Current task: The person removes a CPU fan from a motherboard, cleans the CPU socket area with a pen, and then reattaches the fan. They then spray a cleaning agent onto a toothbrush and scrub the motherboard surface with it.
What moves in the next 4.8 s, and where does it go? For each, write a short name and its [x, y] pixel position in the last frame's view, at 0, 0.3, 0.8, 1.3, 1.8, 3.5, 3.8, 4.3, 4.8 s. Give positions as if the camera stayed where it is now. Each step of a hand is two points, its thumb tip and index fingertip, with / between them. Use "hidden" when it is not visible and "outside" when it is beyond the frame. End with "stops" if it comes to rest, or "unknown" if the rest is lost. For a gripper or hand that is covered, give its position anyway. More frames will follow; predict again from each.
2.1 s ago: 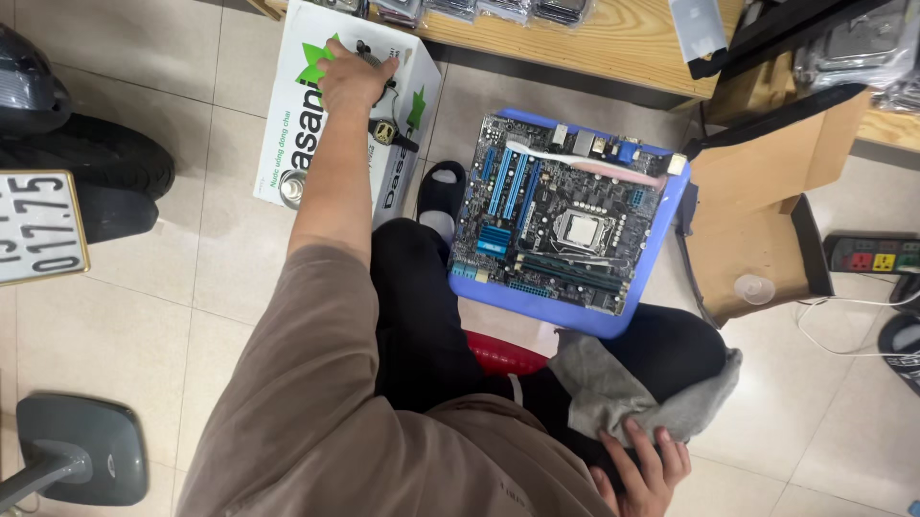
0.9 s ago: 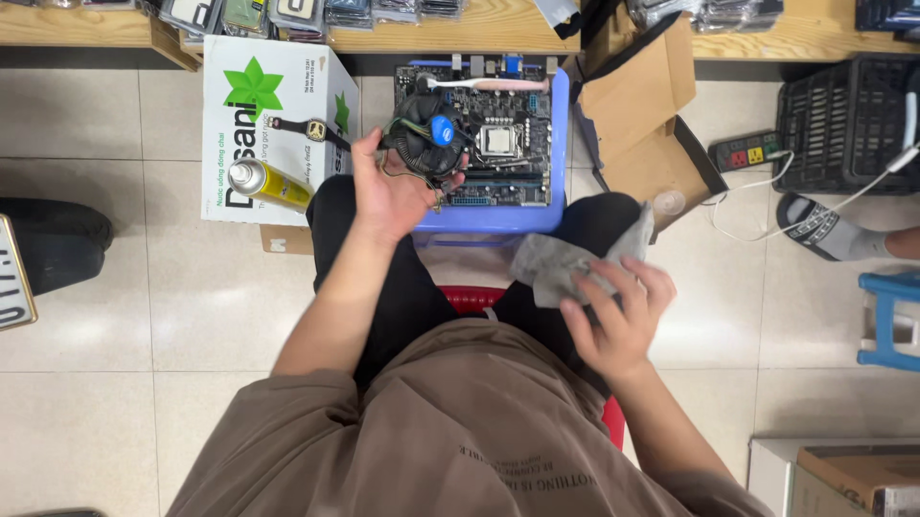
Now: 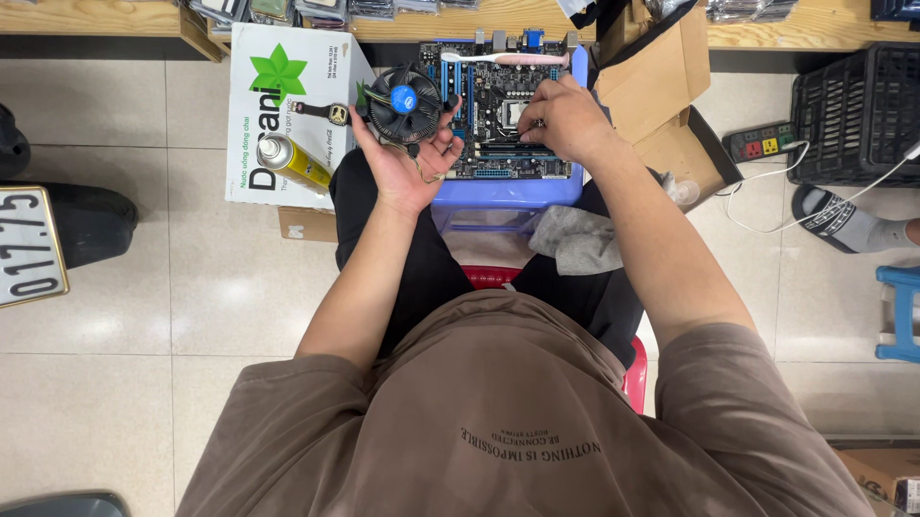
black CPU cooler fan with blue label: [402, 105] [405, 100] [408, 97] [337, 103] [475, 191] [464, 92] stops
black tweezers: [510, 145] [510, 145] [522, 141] [595, 92] [608, 89] [591, 97] [585, 93] [593, 90] [533, 181]
yellow spray can: [295, 161] [295, 161] [295, 161] [295, 161] [295, 161] [295, 161] [290, 158] [290, 142] [282, 139]
left hand: [350, 111]/[437, 93] [353, 108]/[437, 93] [355, 105]/[437, 89] [302, 125]/[374, 80] [415, 159]/[483, 171] [295, 78]/[260, 70] [296, 150]/[264, 134] [294, 111]/[231, 83] [526, 202]/[525, 179]
right hand: [522, 139]/[521, 131] [527, 133]/[528, 132] [547, 128]/[546, 123] [603, 85]/[598, 88] [602, 100]/[602, 108] [584, 106]/[591, 116] [585, 101]/[588, 116] [595, 110]/[588, 104] [529, 203]/[529, 191]

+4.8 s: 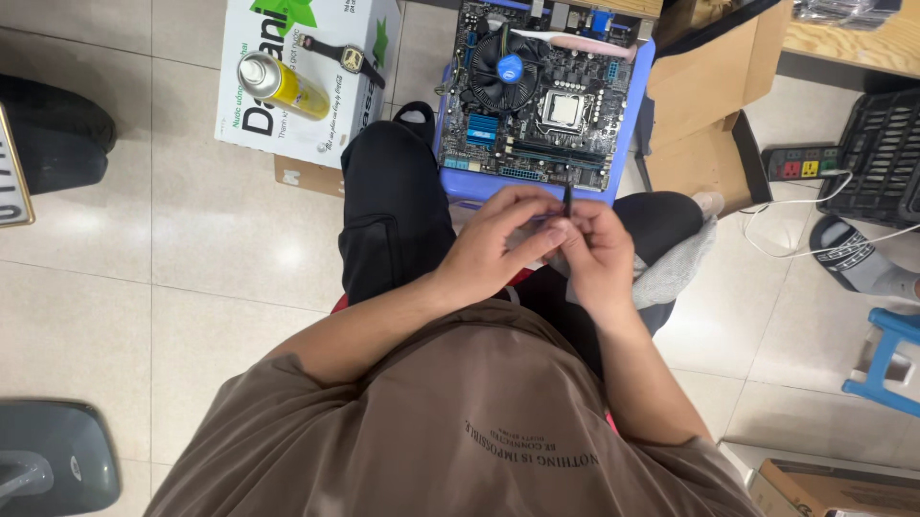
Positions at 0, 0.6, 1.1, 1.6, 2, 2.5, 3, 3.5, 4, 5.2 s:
black tweezers: [568, 203] [298, 91] [313, 160] [312, 165] [316, 164] [360, 134] [537, 213] [497, 149] [466, 113] [410, 58]
grey cloth: [670, 269] [670, 269] [607, 263] [607, 264] [607, 262] [609, 264] [593, 267] stops
silver coin cell battery: hidden hidden hidden hidden hidden hidden hidden hidden [637, 146] [627, 125]
left hand: [559, 237]/[561, 205] [297, 114]/[309, 110] [312, 169]/[300, 165] [313, 170]/[306, 170] [313, 171]/[312, 174] [353, 151]/[367, 146] [521, 217]/[531, 212] [487, 169]/[497, 153] [458, 150]/[474, 132] [432, 72]/[427, 83]
right hand: [557, 223]/[559, 209] [547, 262]/[573, 223] [588, 273]/[597, 263] [591, 272]/[598, 265] [590, 271]/[596, 264] [601, 261]/[605, 253] [557, 202]/[555, 198] [650, 175]/[652, 169] [645, 148]/[647, 143] [633, 126]/[630, 126]

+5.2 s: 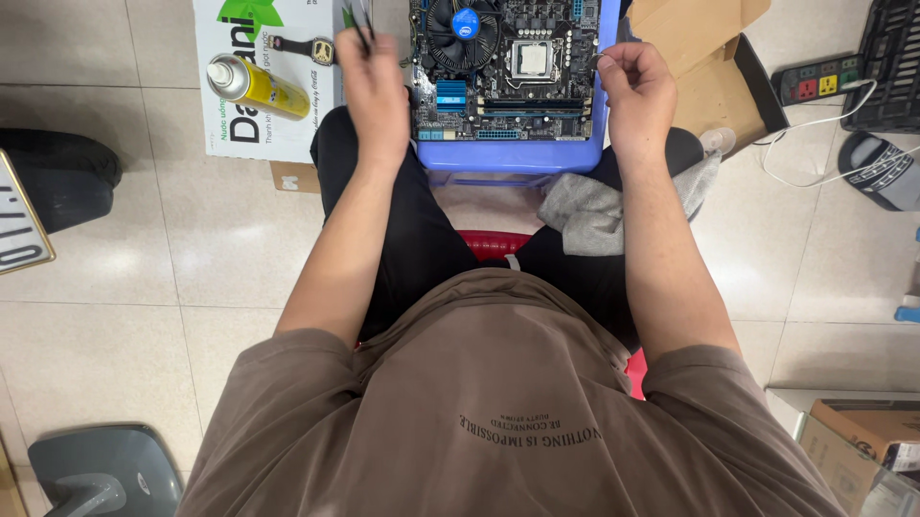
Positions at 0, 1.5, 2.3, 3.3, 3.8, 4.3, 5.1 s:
black CPU cooler fan with blue label: [461, 30] outside outside hidden hidden outside outside
black tweezers: [358, 27] outside [371, 4] hidden hidden hidden [572, 1]
silver coin cell battery: [599, 60] [509, 31] [485, 31] stops
left hand: [383, 38]/[382, 52] outside/[384, 35] [391, 4]/[405, 9] [427, 57]/[402, 70] [444, 25]/[439, 30] [397, 3]/outside outside
right hand: [607, 61]/[603, 61] [514, 26]/[515, 26] [510, 6]/[505, 7] [447, 7]/[436, 44] [466, 18]/outside unknown

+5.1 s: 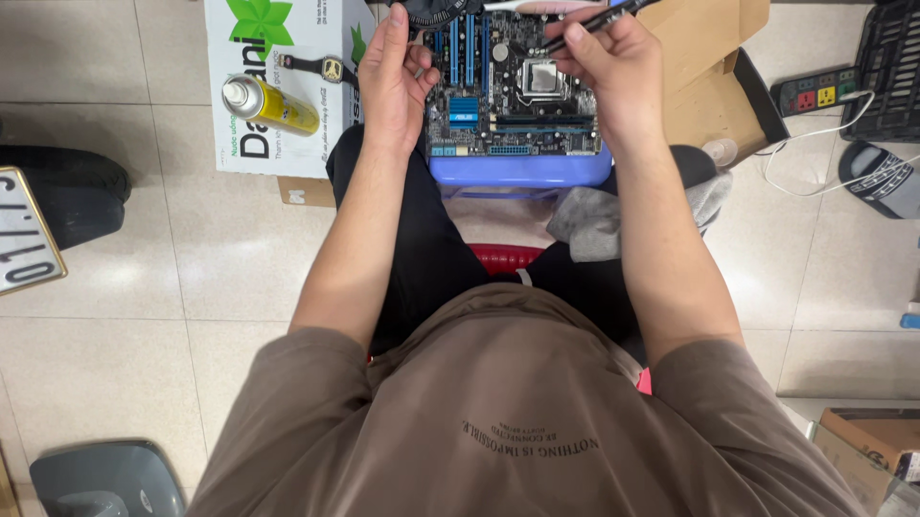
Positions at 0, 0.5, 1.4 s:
black tweezers: [592, 24] outside outside
right hand: [565, 29]/[567, 21] [531, 10]/[537, 2] [520, 13]/[527, 11]

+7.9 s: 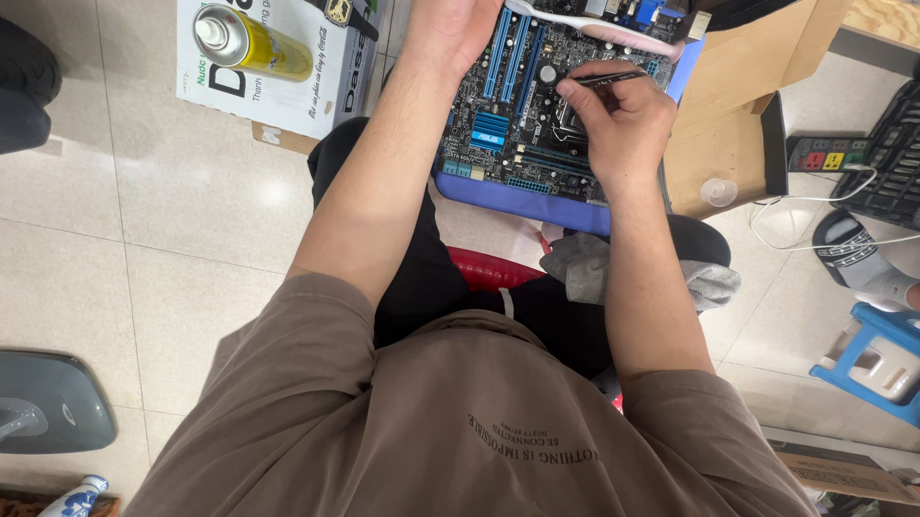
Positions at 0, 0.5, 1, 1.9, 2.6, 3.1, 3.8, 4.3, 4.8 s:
black tweezers: [604, 78] [590, 114] [595, 115] [592, 108] [646, 72] [626, 62] [642, 60] [631, 56] [641, 57]
right hand: [566, 80]/[574, 89] [546, 100]/[560, 101] [552, 101]/[563, 101] [552, 96]/[561, 93] [593, 66]/[607, 62] [578, 61]/[585, 64] [592, 56]/[600, 59] stops

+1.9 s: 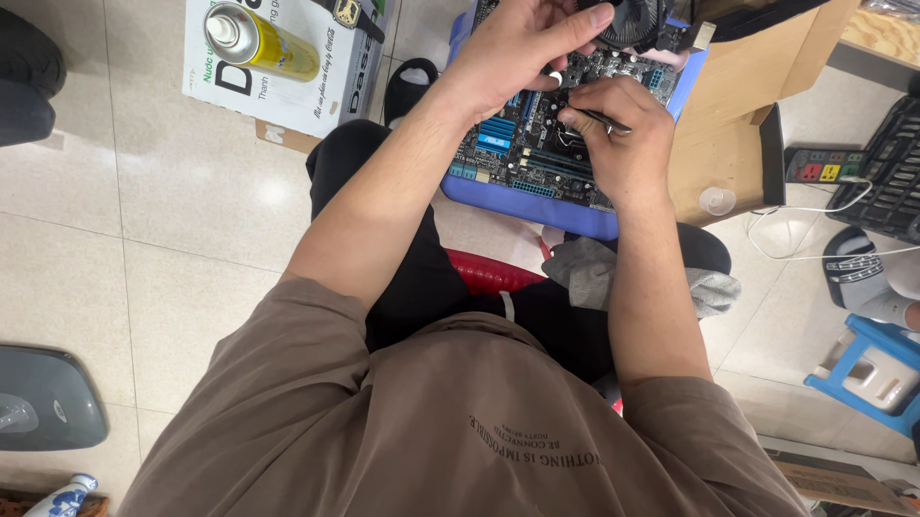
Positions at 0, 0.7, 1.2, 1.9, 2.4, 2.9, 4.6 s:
black tweezers: [601, 119] [655, 86] [635, 75] [651, 74] [640, 69] [650, 70] [624, 68]
left hand: [606, 16]/[593, 31] [605, 12]/[593, 32] [602, 13]/[584, 36] [595, 11]/[582, 21] [596, 11]/[588, 19] [586, 2]/outside outside
right hand: [561, 106]/[571, 104] [603, 78]/[617, 75] [588, 73]/[595, 76] [602, 68]/[610, 72] [594, 63]/[602, 67] [599, 66]/[604, 70] [587, 76]/[597, 64]

